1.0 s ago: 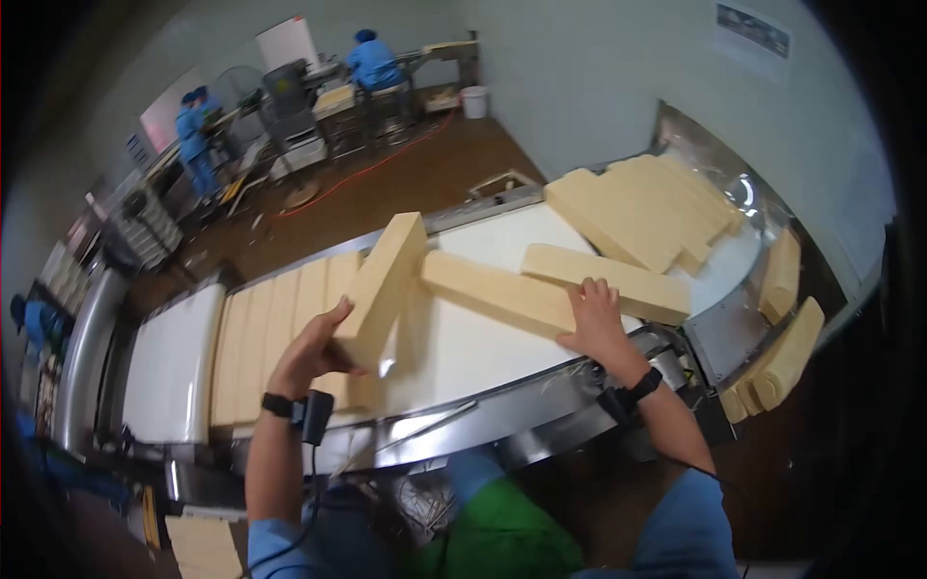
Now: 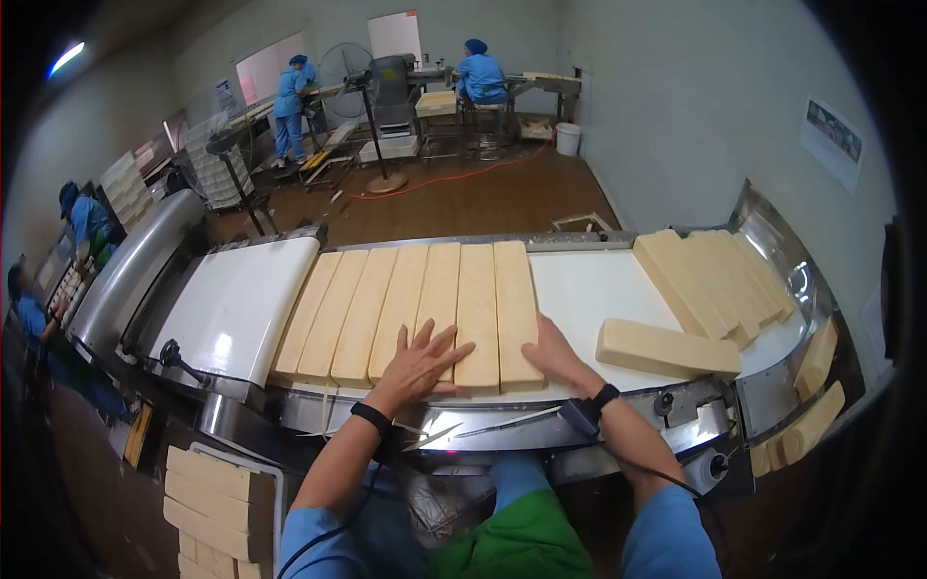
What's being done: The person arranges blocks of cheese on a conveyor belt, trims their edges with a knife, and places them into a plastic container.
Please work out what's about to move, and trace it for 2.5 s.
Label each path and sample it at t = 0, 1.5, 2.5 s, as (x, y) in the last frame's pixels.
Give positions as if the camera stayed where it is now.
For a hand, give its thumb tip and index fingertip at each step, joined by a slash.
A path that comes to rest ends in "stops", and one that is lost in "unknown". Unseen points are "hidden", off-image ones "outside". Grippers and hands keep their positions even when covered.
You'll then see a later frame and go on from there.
long pale yellow cheese block: (477, 316) hidden (443, 312)
long pale yellow cheese block: (517, 313) hidden (482, 306)
long pale yellow cheese block: (668, 349) (608, 317) (532, 307)
long pale yellow cheese block: (671, 285) (671, 285) (612, 291)
left hand: (460, 391)/(472, 344) (679, 307)/(646, 237) (517, 393)/(529, 343)
right hand: (527, 342)/(523, 318) (648, 352)/(691, 313) (577, 332)/(605, 300)

